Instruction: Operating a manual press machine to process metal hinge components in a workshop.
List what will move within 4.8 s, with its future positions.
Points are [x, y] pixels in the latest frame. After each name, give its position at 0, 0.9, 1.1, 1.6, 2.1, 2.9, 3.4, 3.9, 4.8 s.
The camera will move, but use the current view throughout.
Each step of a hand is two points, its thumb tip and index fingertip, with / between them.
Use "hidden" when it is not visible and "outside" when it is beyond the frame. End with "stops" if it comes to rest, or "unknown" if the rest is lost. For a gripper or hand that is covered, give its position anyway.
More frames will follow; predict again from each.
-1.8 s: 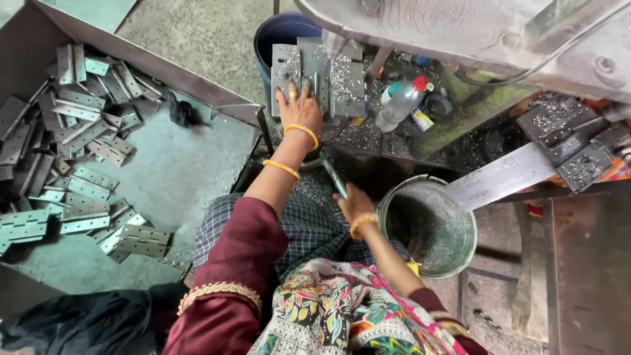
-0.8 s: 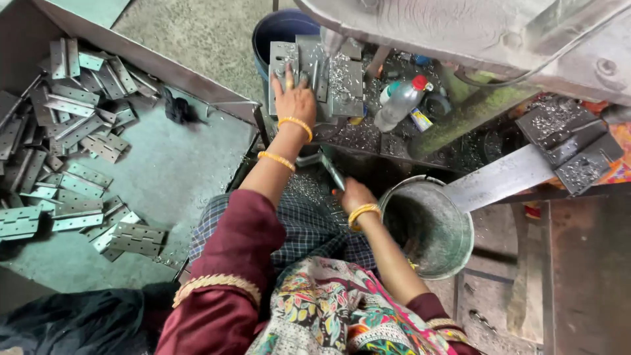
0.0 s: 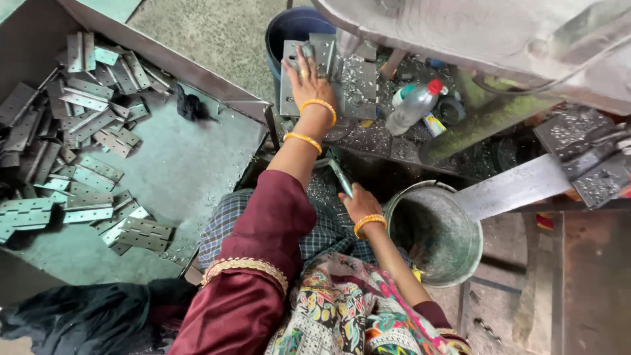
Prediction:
metal press lever handle: [341, 178] [343, 182] [354, 172] [350, 160] [349, 160] [346, 160] [377, 203] [349, 177] [346, 169]
steel hinge: [146, 234] [146, 234] [146, 234] [146, 234] [186, 162] [180, 149] [326, 183] [336, 115] [333, 86]
left hand: [325, 90]/[320, 72] [325, 97]/[319, 86] [274, 99]/[271, 88] [142, 183]/[85, 200] [221, 181]/[182, 157] [194, 146]/[192, 143] [310, 171]/[314, 164] [340, 131]/[338, 118] [325, 104]/[326, 100]
right hand: [343, 195]/[356, 195] [342, 197]/[353, 195] [353, 183]/[364, 175] [362, 167]/[370, 169] [357, 168]/[363, 170] [339, 183]/[347, 169] [334, 180]/[336, 169] [351, 194]/[366, 183] [349, 185]/[361, 184]

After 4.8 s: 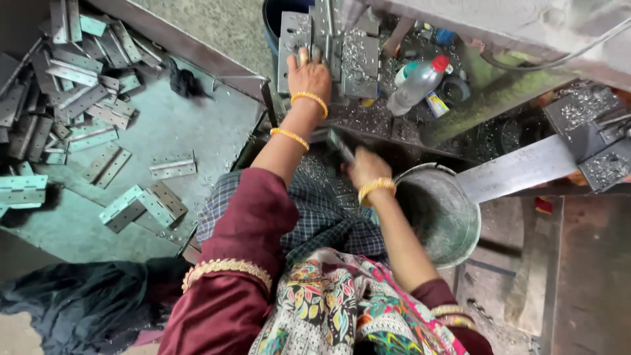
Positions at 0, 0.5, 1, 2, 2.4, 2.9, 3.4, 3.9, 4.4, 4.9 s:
metal press lever handle: [342, 149] [344, 167] [340, 168] [344, 155] [343, 152] [345, 164] [340, 167] [344, 164] [339, 168] [350, 131]
steel hinge: [326, 57] [330, 37] [328, 27] [324, 83] [324, 67] [328, 53] [326, 45] [323, 40] [321, 38] [328, 30]
steel hinge: [173, 167] [173, 167] [173, 167] [173, 167] [173, 167] [173, 167] [173, 167] [173, 167] [173, 167] [177, 147]
left hand: [319, 79]/[320, 76] [318, 65]/[318, 61] [323, 63]/[322, 61] [328, 99]/[318, 87] [330, 84]/[322, 83] [327, 76]/[324, 67] [325, 75]/[320, 69] [323, 69]/[320, 59] [328, 71]/[319, 65] [206, 152]/[158, 143]
right hand: [344, 166]/[358, 164] [343, 183]/[351, 178] [342, 181]/[354, 180] [347, 173]/[358, 161] [344, 172]/[358, 166] [344, 180]/[357, 174] [340, 189]/[354, 179] [343, 184]/[354, 181] [337, 182]/[348, 179] [352, 139]/[365, 131]

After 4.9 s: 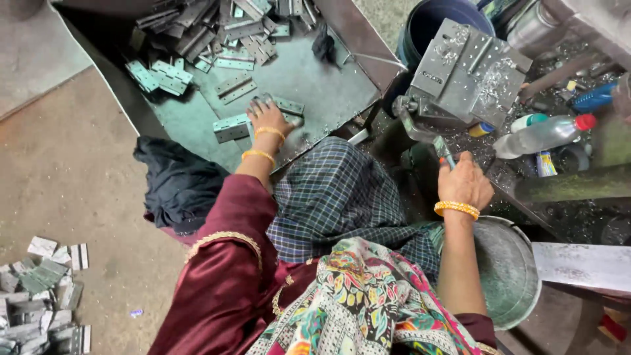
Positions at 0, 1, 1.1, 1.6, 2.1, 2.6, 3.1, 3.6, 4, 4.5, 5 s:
metal press lever handle: [445, 153] [432, 173] [430, 176] [422, 177] [420, 176] [417, 177] [423, 174] [422, 172] [420, 174] [426, 167] [425, 163]
steel hinge: [286, 106] [290, 125] [305, 115] [453, 94] [456, 79] [457, 77] [461, 71] [472, 52] [466, 70] [470, 77] [455, 82]
left hand: [299, 122]/[266, 99] [281, 131]/[282, 114] [304, 124]/[298, 112] [434, 114]/[437, 96] [437, 96]/[437, 88] [430, 102]/[429, 100] [438, 90]/[432, 91] [441, 80]/[441, 75] [439, 104]/[434, 87] [464, 90]/[458, 90] [435, 103]/[431, 100]
right hand: [443, 161]/[460, 159] [417, 188]/[439, 178] [415, 189]/[437, 183] [417, 195]/[430, 188] [413, 192]/[426, 196] [410, 197]/[421, 199] [415, 190]/[425, 196] [414, 190]/[425, 197] [414, 189]/[427, 192] [415, 183]/[433, 186] [421, 180]/[436, 179]

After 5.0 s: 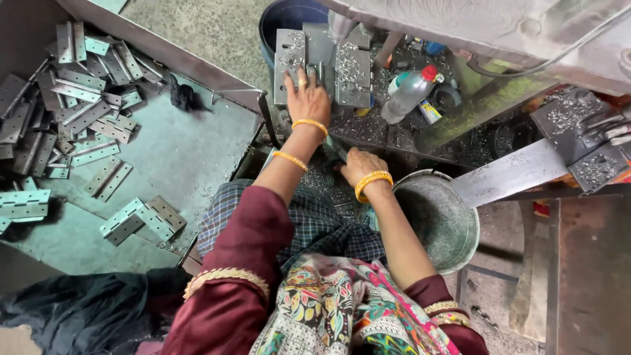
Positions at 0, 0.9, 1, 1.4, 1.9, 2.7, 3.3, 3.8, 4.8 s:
metal press lever handle: [338, 151] [338, 157] [336, 169] [336, 165] [335, 166] [344, 144] [367, 151] [372, 152] [372, 152]
steel hinge: [319, 78] [316, 58] [318, 54] [317, 48] [318, 44] [356, 36] stops
steel hinge: [163, 218] [163, 218] [163, 218] [163, 218] [163, 218] [169, 189] [194, 181] [348, 155] [343, 176]
left hand: [322, 95]/[318, 94] [319, 80]/[314, 80] [316, 78]/[314, 74] [322, 74]/[316, 67] [325, 73]/[317, 64] [177, 197]/[152, 189] [184, 172]/[171, 163] [328, 163]/[325, 148] [313, 182]/[317, 169]
right hand: [342, 168]/[354, 161] [342, 177]/[354, 177] [337, 185]/[348, 181] [336, 180]/[351, 176] [337, 182]/[351, 181] [329, 159]/[343, 155] [332, 166]/[349, 154] [341, 183]/[336, 174] [336, 191]/[343, 168]

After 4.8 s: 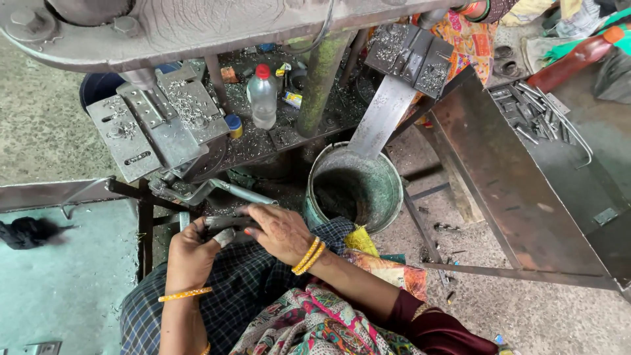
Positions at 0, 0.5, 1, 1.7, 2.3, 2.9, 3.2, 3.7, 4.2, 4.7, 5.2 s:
left hand: [228, 234]/[225, 221] [213, 227]/[209, 216] [218, 229]/[216, 217] [218, 231]/[216, 218] [218, 230]/[215, 218] [228, 229]/[227, 219] [230, 226]/[228, 216] [222, 228]/[220, 216] [216, 232]/[218, 217] [217, 229]/[216, 218] [225, 225]/[224, 214]

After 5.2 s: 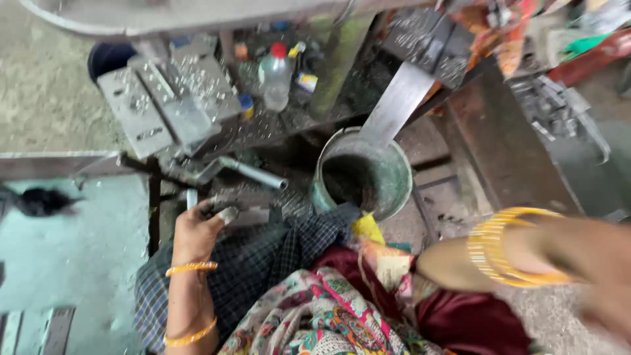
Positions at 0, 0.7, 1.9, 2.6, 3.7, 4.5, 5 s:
steel hinge: [243, 209] [239, 211] [246, 214] [247, 217] [485, 139] [464, 79] [375, 218]
left hand: [230, 211]/[229, 200] [220, 216]/[222, 203] [229, 224]/[229, 211] [227, 229]/[229, 214] [503, 111]/[490, 89] [454, 98]/[461, 87] [384, 194]/[379, 175]
right hand: [430, 94]/[469, 51] [269, 216]/[269, 173] [266, 211]/[273, 207] [269, 216]/[274, 203] [471, 126]/[484, 109] [465, 130]/[483, 117] [473, 130]/[492, 118]

